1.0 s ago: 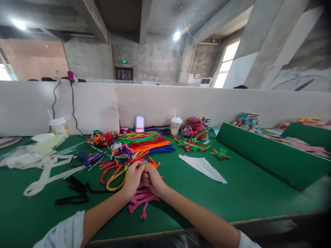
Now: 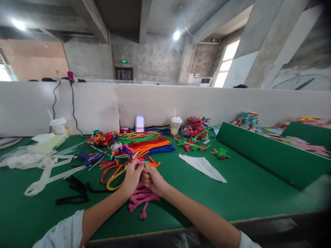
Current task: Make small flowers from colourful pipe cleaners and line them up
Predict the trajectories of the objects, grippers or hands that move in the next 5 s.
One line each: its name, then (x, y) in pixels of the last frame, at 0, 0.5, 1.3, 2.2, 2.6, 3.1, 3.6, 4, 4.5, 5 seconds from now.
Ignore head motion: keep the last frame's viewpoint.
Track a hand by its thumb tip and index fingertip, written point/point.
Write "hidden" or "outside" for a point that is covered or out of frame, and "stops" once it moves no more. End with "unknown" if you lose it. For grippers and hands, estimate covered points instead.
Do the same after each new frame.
left hand: (144, 163)/(143, 168) (145, 162)/(144, 165) (141, 161)/(142, 162) (140, 159)/(142, 163) (141, 161)/(144, 161) (143, 162)/(143, 163) (142, 159)/(141, 163) (142, 161)/(143, 162) stops
right hand: (146, 163)/(147, 172) (146, 163)/(146, 171) (147, 160)/(147, 161) (148, 159)/(148, 163) (149, 157)/(149, 164) (149, 157)/(150, 164) (147, 160)/(148, 162) stops

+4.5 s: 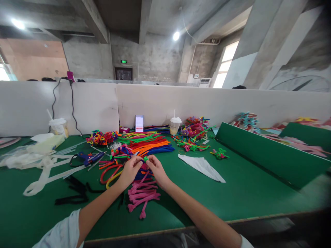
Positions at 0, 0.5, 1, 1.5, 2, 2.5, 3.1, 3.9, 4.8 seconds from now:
left hand: (142, 162)/(143, 161) (141, 161)/(144, 160) (144, 165)/(146, 166) (145, 166)/(147, 165) (144, 167)/(147, 168) (143, 165)/(146, 165) (141, 160)/(143, 160) (90, 151)/(100, 147) (82, 157)/(91, 153)
right hand: (146, 161)/(148, 162) (146, 160)/(149, 162) (150, 156)/(148, 157) (151, 156)/(142, 156) (149, 159)/(139, 158) (153, 155)/(144, 152) (147, 160)/(146, 158) (143, 162)/(143, 170) (141, 164)/(139, 168)

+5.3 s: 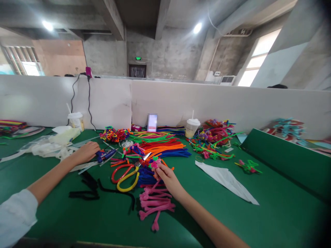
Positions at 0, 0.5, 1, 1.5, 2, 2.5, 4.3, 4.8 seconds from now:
pink and green pipe cleaner flower: (155, 164) (155, 165) (154, 165) (153, 166) (153, 166) (149, 173) (97, 171) (96, 170)
blue hot glue gun: (105, 156) (105, 156) (104, 156) (101, 154) (99, 152) (101, 151) (100, 148) (97, 143)
left hand: (97, 153)/(100, 153) (95, 151)/(100, 150) (92, 151)/(99, 150) (88, 150)/(96, 150) (85, 147)/(92, 147) (91, 148)/(95, 147) (89, 145)/(95, 142) (88, 140)/(93, 138)
right hand: (156, 167)/(153, 172) (156, 168)/(152, 172) (155, 168)/(152, 173) (155, 169)/(152, 175) (155, 169)/(152, 175) (152, 174)/(150, 180) (104, 172)/(105, 170) (104, 172)/(105, 170)

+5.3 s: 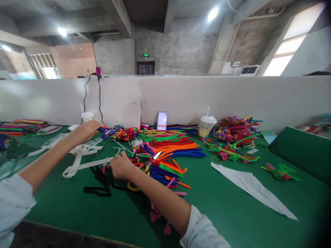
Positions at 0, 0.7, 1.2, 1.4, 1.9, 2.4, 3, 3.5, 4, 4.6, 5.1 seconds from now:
pink and green pipe cleaner flower: (106, 167) (108, 168) (137, 171) (150, 165) (160, 163) (162, 165) stops
blue hot glue gun: (108, 132) (102, 131) (98, 143) (100, 149) (105, 165) (107, 172) (110, 178) (110, 179) (110, 179) (109, 178) (113, 175)
left hand: (99, 131)/(102, 127) (93, 132)/(94, 127) (87, 145)/(92, 137) (85, 152)/(95, 142) (88, 167)/(103, 155) (88, 174)/(106, 162) (89, 179)/(109, 168) (94, 178)/(109, 168) (95, 173)/(109, 167) (93, 172)/(108, 167) unknown
right hand: (114, 169)/(114, 167) (116, 171)/(116, 169) (147, 170)/(144, 173) (158, 165)/(156, 170) (166, 163)/(165, 169) (168, 165)/(166, 170) (169, 166)/(168, 172) stops

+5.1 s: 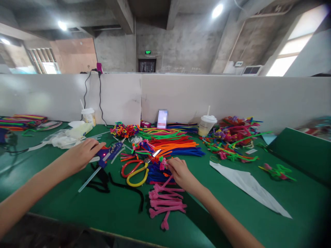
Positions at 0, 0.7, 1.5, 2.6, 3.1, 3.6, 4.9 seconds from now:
pink and green pipe cleaner flower: (162, 163) (162, 161) (158, 164) (157, 165) (157, 165) (157, 165) (166, 155)
blue hot glue gun: (113, 171) (120, 166) (135, 181) (137, 180) (137, 180) (137, 180) (114, 167)
right hand: (168, 164)/(168, 171) (170, 161)/(164, 161) (164, 161)/(159, 164) (163, 162)/(159, 165) (163, 162)/(160, 166) (163, 162)/(160, 166) (174, 156)/(170, 161)

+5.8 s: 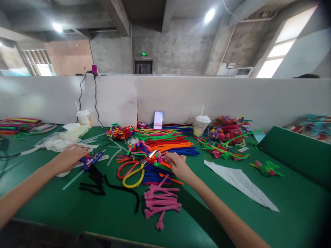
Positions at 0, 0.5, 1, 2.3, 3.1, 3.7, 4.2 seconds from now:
blue hot glue gun: (91, 161) (91, 159) (87, 156) stops
left hand: (85, 155)/(89, 153) (81, 156)/(90, 151) (75, 152)/(85, 149) (115, 156)/(118, 156) (132, 143)/(131, 145) (137, 142)/(136, 139) unknown

